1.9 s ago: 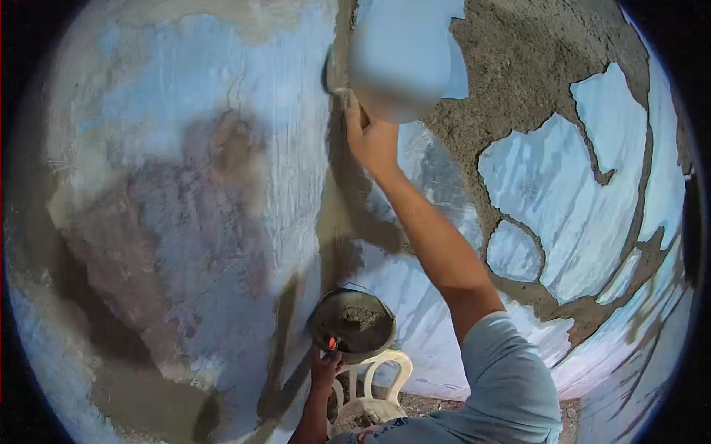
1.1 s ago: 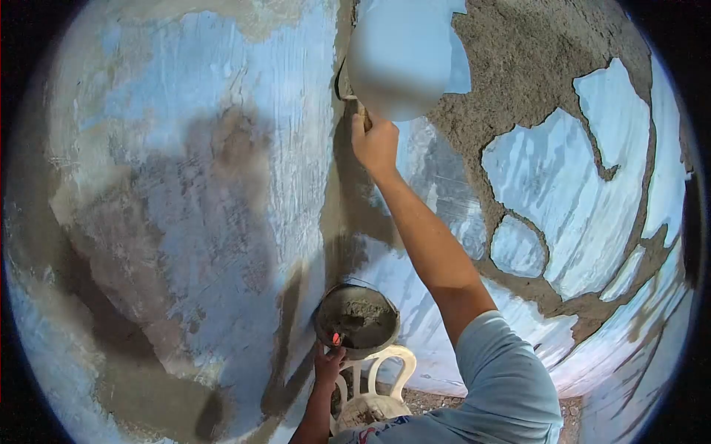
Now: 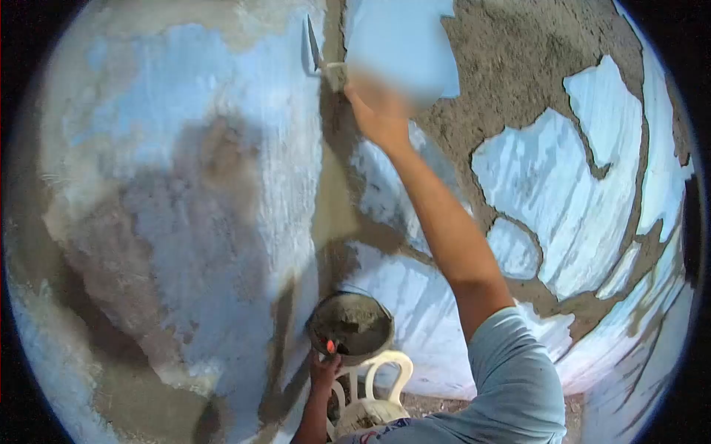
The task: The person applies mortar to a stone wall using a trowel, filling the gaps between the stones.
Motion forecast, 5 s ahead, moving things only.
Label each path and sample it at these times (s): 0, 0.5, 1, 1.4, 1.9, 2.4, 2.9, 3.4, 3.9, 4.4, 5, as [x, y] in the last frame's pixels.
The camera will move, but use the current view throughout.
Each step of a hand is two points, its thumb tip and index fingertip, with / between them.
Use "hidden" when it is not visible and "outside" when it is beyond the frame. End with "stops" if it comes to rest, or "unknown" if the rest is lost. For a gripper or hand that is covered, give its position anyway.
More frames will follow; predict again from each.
small metal trowel: [325, 67] [382, 322] [395, 347] [419, 360] [385, 361] [409, 325] [392, 335] [387, 350] [402, 339] [390, 114] hidden
left hand: [338, 355]/[321, 342] [338, 354]/[316, 344] [337, 354]/[322, 344] [338, 355]/[321, 344] [337, 355]/[306, 343] [339, 355]/[312, 341] [338, 355]/[310, 341] [330, 359]/[311, 348] [350, 366]/[319, 337] [343, 371]/[321, 349] [340, 366]/[317, 343]
right hand: [352, 82]/[359, 64] [396, 329]/[394, 321] [413, 355]/[408, 345] [438, 364]/[434, 362] [392, 374]/[385, 380] [425, 329]/[426, 328] [405, 337]/[405, 334] [395, 358]/[392, 356] [400, 362]/[411, 350] [409, 141]/[404, 156] outside/[360, 2]

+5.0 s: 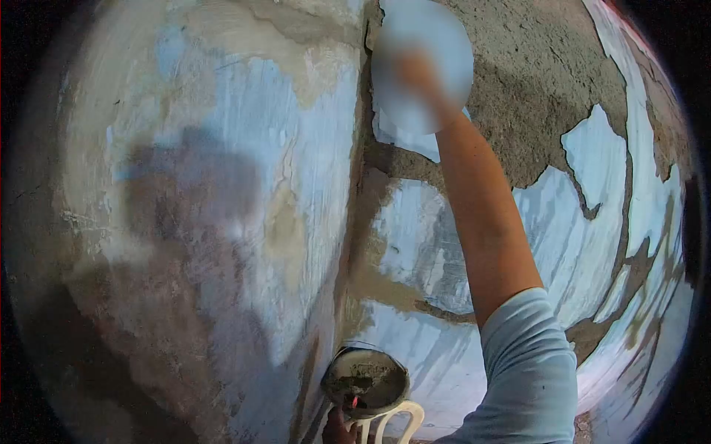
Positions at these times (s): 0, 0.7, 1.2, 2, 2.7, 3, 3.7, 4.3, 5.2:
small metal trowel: hidden hidden hidden hidden hidden hidden [392, 371] [383, 377] [371, 373]
right hand: [394, 52]/[393, 65] [391, 62]/[394, 59] [376, 61]/[381, 60] [381, 62]/[387, 65] [389, 42]/[396, 43] [430, 75]/[438, 78] [409, 368]/[406, 366] [393, 378]/[391, 374] [390, 372]/[389, 369]

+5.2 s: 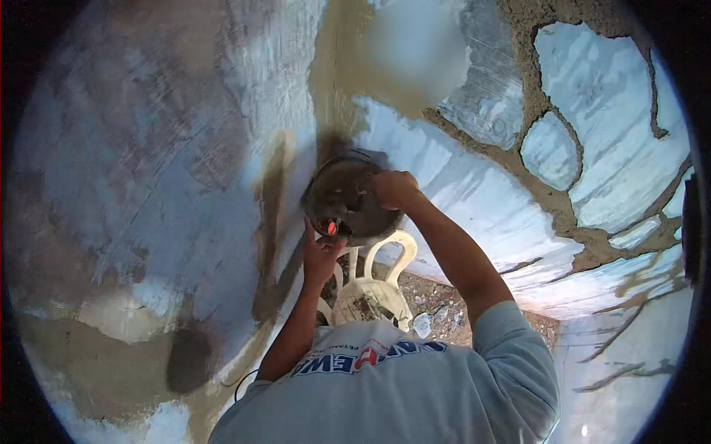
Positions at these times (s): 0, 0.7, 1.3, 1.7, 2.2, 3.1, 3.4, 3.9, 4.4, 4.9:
small metal trowel: [361, 193] [359, 198] outside hidden hidden hidden hidden hidden hidden hidden
right hand: [384, 195]/[382, 190] [372, 208]/[368, 196] [435, 5]/[445, 4] unknown

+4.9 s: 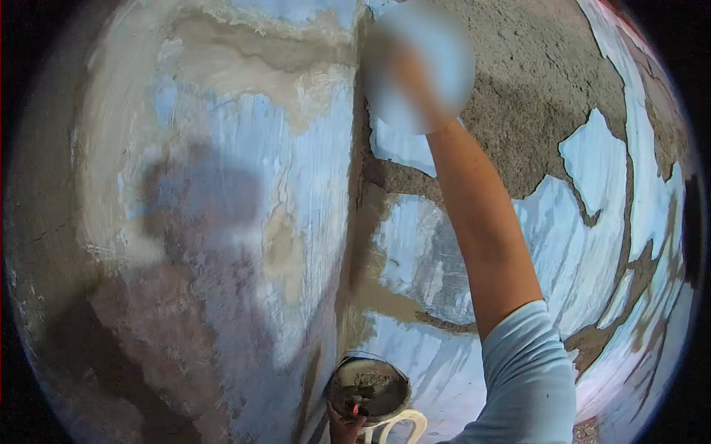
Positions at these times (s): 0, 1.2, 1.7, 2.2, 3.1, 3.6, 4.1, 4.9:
small metal trowel: hidden hidden hidden hidden hidden hidden [429, 289] [380, 368]
right hand: [388, 51]/[392, 51] [389, 50]/[395, 48] [374, 30]/[380, 34] [397, 36]/[403, 39] [389, 64]/[393, 73] [394, 91]/[394, 92] [444, 310]/[441, 308] [393, 370]/[393, 367]

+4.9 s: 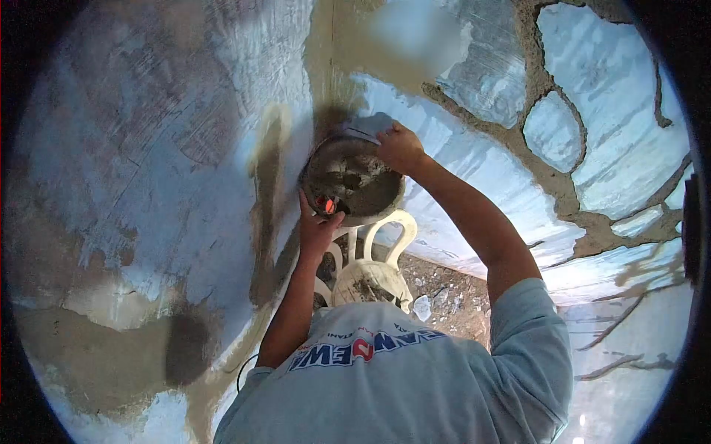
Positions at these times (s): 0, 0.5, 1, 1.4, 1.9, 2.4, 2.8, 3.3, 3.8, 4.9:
small metal trowel: [369, 153] [366, 172] [389, 151] [395, 144] outside hidden hidden hidden hidden hidden
right hand: [385, 157]/[386, 154] [388, 172]/[382, 171] [414, 170]/[405, 153] [401, 176]/[400, 164] [446, 49]/[435, 20] unknown

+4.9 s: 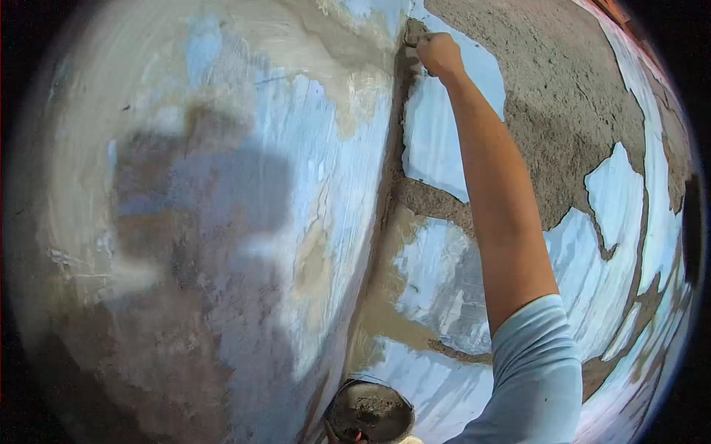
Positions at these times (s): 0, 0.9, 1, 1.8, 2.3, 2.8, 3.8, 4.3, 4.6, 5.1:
small metal trowel: [416, 36] [427, 36] [424, 34] [420, 40] [419, 34] [421, 36] [420, 32] [418, 34] [416, 28] [441, 36]
right hand: [418, 44]/[425, 44] [443, 44]/[445, 46] [436, 41]/[440, 40] [417, 56]/[425, 55] [403, 59]/[412, 54] [419, 51]/[427, 47] [423, 48]/[433, 45] [415, 52]/[419, 52] [409, 45]/[415, 44] [426, 52]/[434, 51]

